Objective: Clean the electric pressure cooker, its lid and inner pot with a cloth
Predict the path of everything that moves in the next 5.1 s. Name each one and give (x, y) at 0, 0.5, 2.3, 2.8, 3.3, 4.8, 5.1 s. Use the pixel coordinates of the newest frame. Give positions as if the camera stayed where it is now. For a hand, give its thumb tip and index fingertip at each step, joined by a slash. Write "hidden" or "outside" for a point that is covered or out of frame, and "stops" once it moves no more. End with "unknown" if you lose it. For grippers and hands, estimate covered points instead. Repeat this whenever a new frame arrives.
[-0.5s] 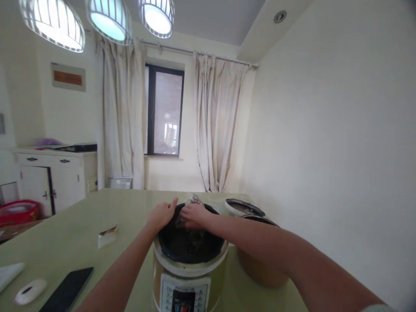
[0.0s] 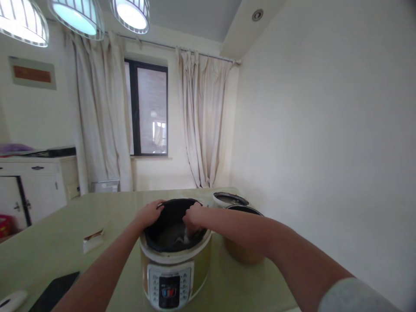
beige patterned cloth: (187, 234) (162, 237) (174, 235) (175, 208) hidden (188, 240) (166, 219)
left hand: (162, 207)/(166, 203) (165, 200)/(167, 199) (156, 191)/(164, 202) (160, 200)/(158, 209) (159, 200)/(158, 210) (156, 204)/(157, 210) (156, 204)/(156, 210)
right hand: (184, 232)/(186, 228) (154, 239)/(155, 231) (174, 249)/(168, 234) (178, 216)/(176, 215) unknown

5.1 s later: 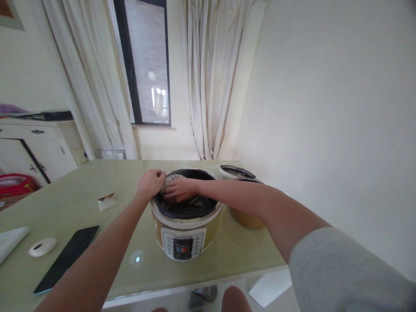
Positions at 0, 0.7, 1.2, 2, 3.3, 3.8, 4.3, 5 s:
beige patterned cloth: (174, 186) (200, 182) (304, 238) (296, 233) stops
copper-colored inner pot with black lining: (248, 206) (248, 206) (248, 206) (253, 204) (191, 189) stops
white and brown cooker lid: (237, 172) (237, 172) (237, 172) (237, 172) (237, 172) (238, 175) (234, 174) (223, 171)
left hand: (164, 172)/(164, 177) (164, 172)/(164, 179) (172, 174)/(172, 174) (206, 210)/(195, 215) (201, 211)/(202, 193) (198, 211)/(198, 213) (198, 210)/(199, 212) (210, 165)/(201, 158)
right hand: (174, 195)/(171, 196) (217, 176)/(214, 172) (326, 237)/(311, 230) (252, 217)/(249, 214) (192, 209)/(193, 204) (246, 175)/(245, 182) unknown

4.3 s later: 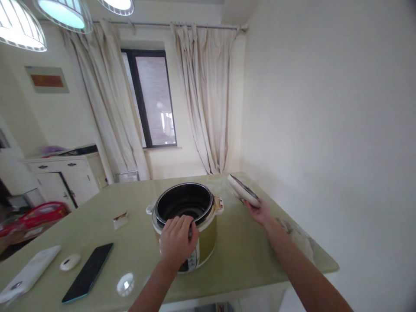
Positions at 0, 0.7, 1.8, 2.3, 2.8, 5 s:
beige patterned cloth: (296, 240) (296, 240) (296, 240) (296, 240) (296, 240) (287, 238)
white and brown cooker lid: (231, 187) (208, 185) (182, 205) (181, 204) (181, 206) (228, 175)
left hand: (191, 223)/(193, 224) (184, 181)/(183, 176) (190, 187)/(189, 181) (192, 184)/(188, 183) (194, 189)/(191, 191) unknown

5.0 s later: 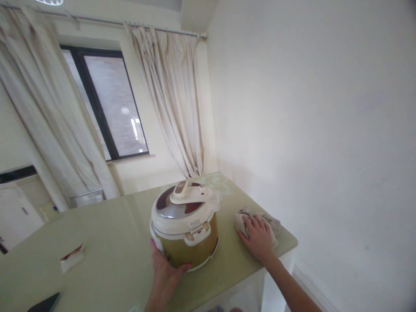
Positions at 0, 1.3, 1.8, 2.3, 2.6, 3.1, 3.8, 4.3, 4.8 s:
beige patterned cloth: (257, 227) (246, 227) (246, 229) (247, 228) (243, 230) (243, 230) (243, 230) (243, 230) (240, 236)
green and white pressure cooker body: hidden (202, 197) (202, 197) (202, 197) (202, 197) (203, 198) (189, 223) (164, 264) (163, 268)
white and brown cooker lid: (185, 205) (185, 205) (185, 205) (185, 205) (185, 205) (185, 205) (187, 196) (162, 221) (160, 225)
right hand: (241, 229)/(243, 217) (234, 229)/(234, 225) (234, 229)/(234, 224) (224, 231)/(223, 221) (209, 236)/(211, 228) (227, 185)/(223, 186) (214, 184)/(213, 181) (211, 206)/(208, 201) (237, 225)/(239, 222)

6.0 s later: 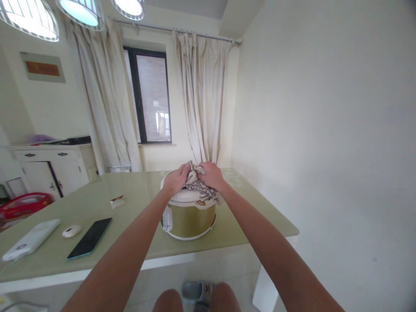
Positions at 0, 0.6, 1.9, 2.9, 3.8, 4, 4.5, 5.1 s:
beige patterned cloth: (200, 182) (202, 174) (205, 173) (203, 183) (205, 187) (210, 185) (205, 184) (201, 191)
left hand: (188, 165)/(190, 166) (193, 168)/(189, 166) (192, 173)/(187, 166) (187, 165)/(187, 165) stops
right hand: (197, 173)/(199, 168) (198, 164)/(199, 163) (196, 167)/(198, 167) (193, 181)/(191, 177) (211, 177)/(210, 175) (221, 182)/(218, 176) (197, 179)/(198, 172) (188, 189)/(191, 183)

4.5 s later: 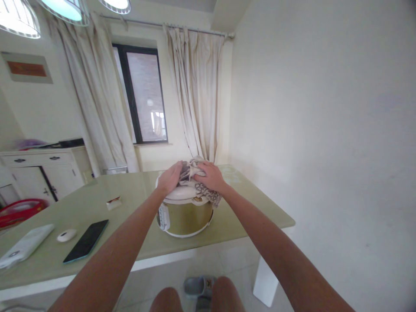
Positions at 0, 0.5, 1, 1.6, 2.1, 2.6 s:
beige patterned cloth: (202, 179) (198, 186) (201, 180) (202, 175) (201, 170) (213, 177)
right hand: (193, 176)/(194, 168) (184, 185)/(187, 179) (191, 173)/(194, 170) (193, 163)/(194, 161) (191, 162)/(197, 159) (207, 162)/(208, 165)

